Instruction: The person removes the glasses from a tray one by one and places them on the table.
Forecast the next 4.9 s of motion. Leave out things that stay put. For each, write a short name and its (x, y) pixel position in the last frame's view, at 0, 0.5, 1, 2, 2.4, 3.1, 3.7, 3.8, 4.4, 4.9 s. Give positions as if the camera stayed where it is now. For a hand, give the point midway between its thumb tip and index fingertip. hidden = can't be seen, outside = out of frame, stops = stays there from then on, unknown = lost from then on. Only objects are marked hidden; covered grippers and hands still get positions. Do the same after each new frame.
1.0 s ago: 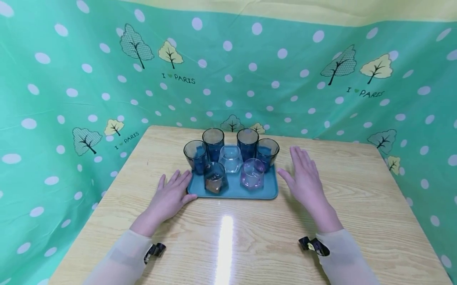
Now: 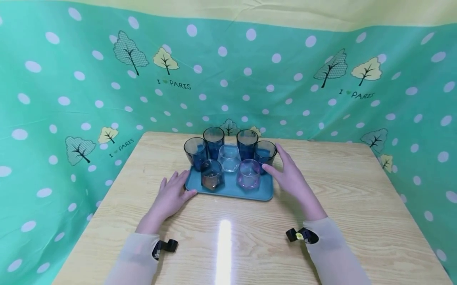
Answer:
tall dark blue glass: (264, 156) (264, 156) (265, 155) (265, 156) (266, 157) (268, 155) (274, 153) (277, 152) (292, 151) (295, 150)
right hand: (270, 152) (266, 147) (264, 150) (263, 150) (265, 149) (268, 148) (277, 145) (279, 144) (294, 142) (299, 142)

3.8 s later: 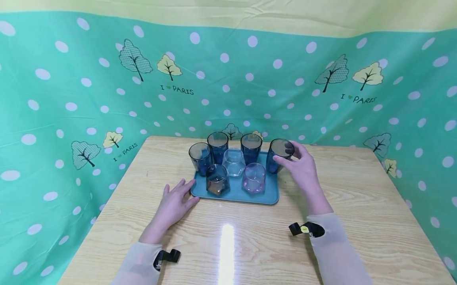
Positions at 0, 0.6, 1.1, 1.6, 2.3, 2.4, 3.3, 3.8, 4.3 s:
tall dark blue glass: (278, 156) (293, 155) (297, 154) (300, 153) (297, 151) stops
right hand: (281, 148) (296, 146) (300, 146) (303, 144) (300, 142) stops

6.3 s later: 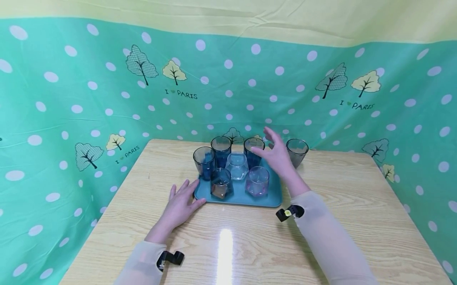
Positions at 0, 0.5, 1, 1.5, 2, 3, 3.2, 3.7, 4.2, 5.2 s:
tall dark blue glass: (253, 153) (253, 153) (254, 152) (254, 152) (254, 152) (255, 152) (257, 152) (265, 150) (277, 152) (302, 158)
right hand: (256, 137) (252, 140) (252, 143) (252, 144) (251, 144) (253, 145) (256, 145) (265, 143) (277, 146) (303, 149)

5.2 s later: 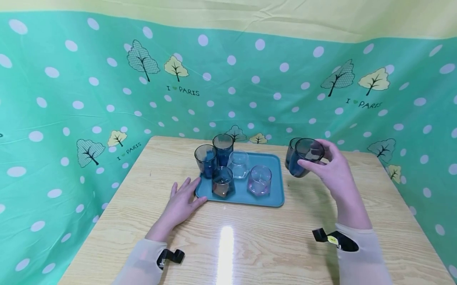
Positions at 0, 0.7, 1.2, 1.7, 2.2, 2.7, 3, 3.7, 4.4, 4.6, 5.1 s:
tall dark blue glass: (306, 158) (320, 157) (326, 156) (327, 155) (324, 157) stops
right hand: (308, 149) (320, 148) (330, 146) (332, 146) (328, 149) (326, 149) (325, 148) (324, 148) (324, 149) (324, 149) (332, 146)

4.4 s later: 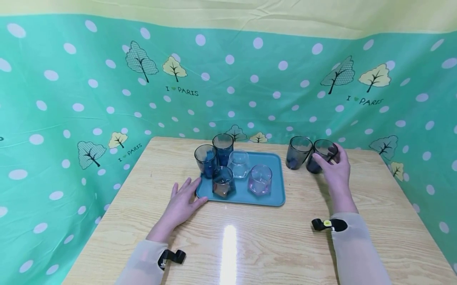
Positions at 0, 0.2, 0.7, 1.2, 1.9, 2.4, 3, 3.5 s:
right hand: (325, 147) (325, 147) (332, 144) (329, 131) (284, 121) (259, 116) (235, 118) (225, 131)

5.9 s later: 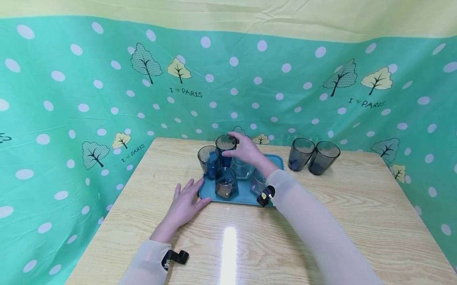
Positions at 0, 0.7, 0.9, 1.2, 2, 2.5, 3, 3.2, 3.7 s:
tall dark blue glass: (226, 150) (228, 149) (229, 147) (232, 143) (238, 136) (249, 141) (266, 149) (272, 152) (294, 158)
right hand: (222, 142) (224, 140) (225, 138) (228, 132) (235, 121) (248, 125) (268, 132) (275, 135) (297, 140)

